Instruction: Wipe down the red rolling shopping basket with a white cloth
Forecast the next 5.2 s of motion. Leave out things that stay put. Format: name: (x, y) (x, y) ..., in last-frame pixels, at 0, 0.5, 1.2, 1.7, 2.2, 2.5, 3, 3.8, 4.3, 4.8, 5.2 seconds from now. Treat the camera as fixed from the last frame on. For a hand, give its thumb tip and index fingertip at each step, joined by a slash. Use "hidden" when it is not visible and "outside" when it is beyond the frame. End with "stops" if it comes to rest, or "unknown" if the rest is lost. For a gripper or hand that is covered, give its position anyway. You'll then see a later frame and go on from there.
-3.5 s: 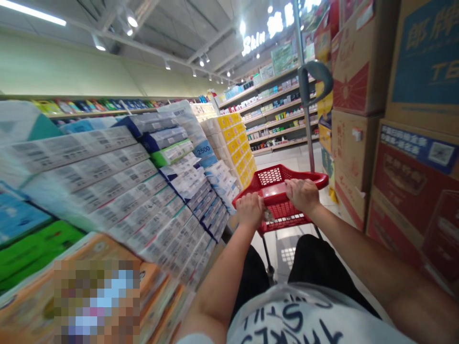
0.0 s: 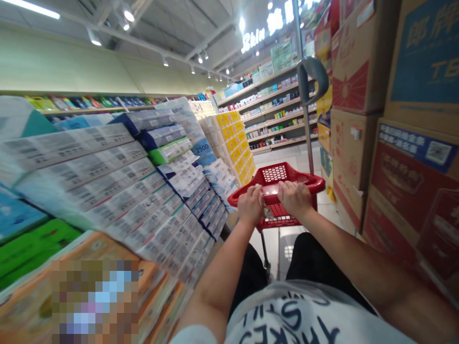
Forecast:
red rolling shopping basket: (275, 193) (274, 193) (273, 192) (274, 190) (273, 190) (274, 191) (273, 190) (250, 191) (240, 184) (243, 176) (249, 178)
white cloth: (268, 212) (269, 210) (269, 213) (270, 208) (270, 208) (271, 210) (268, 203) (246, 207) (239, 202) (242, 196) (245, 198)
left hand: (262, 195)/(261, 186) (262, 193)/(261, 185) (265, 196)/(263, 185) (264, 188)/(263, 184) (265, 189)/(264, 182) (266, 191)/(266, 185) (264, 187)/(262, 187) (239, 193)/(239, 189) (231, 193)/(231, 188) (235, 192)/(234, 185) (238, 191)/(237, 186)
right hand: (279, 187)/(280, 184) (278, 188)/(279, 184) (278, 188)/(278, 183) (277, 190)/(274, 184) (277, 196)/(272, 185) (278, 197)/(272, 188) (277, 196)/(273, 188) (255, 199)/(249, 191) (247, 195)/(242, 187) (253, 188)/(245, 181) (255, 190)/(249, 182)

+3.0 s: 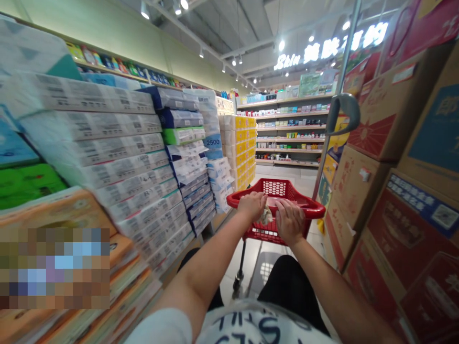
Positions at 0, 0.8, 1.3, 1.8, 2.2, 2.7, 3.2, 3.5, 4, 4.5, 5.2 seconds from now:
red rolling shopping basket: (275, 204) (252, 198) (243, 189) (248, 182) (253, 186) (250, 197) (223, 206) (221, 202) (228, 203) (231, 201) (231, 201)
white cloth: (266, 216) (243, 213) (237, 206) (241, 201) (244, 204) (248, 216) (219, 223) (219, 220) (231, 216) (233, 213) (231, 217)
left hand: (267, 199)/(264, 198) (241, 197)/(241, 193) (232, 195)/(233, 189) (236, 195)/(237, 188) (239, 195)/(240, 190) (243, 203)/(242, 197) (215, 208)/(216, 203) (214, 206)/(212, 196) (230, 200)/(232, 196) (233, 200)/(233, 195) (228, 202)/(229, 197)
right hand: (278, 211)/(276, 203) (255, 208)/(251, 198) (247, 202)/(244, 192) (254, 196)/(249, 187) (256, 200)/(253, 190) (259, 206)/(255, 199) (232, 214)/(228, 205) (232, 212)/(227, 203) (239, 209)/(233, 201) stops

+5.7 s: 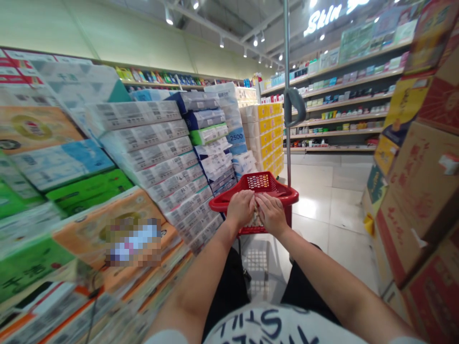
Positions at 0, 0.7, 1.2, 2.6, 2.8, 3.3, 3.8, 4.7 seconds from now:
white cloth: (256, 218) (258, 216) (256, 211) (259, 214) (257, 212) (256, 208) (258, 210) (252, 205)

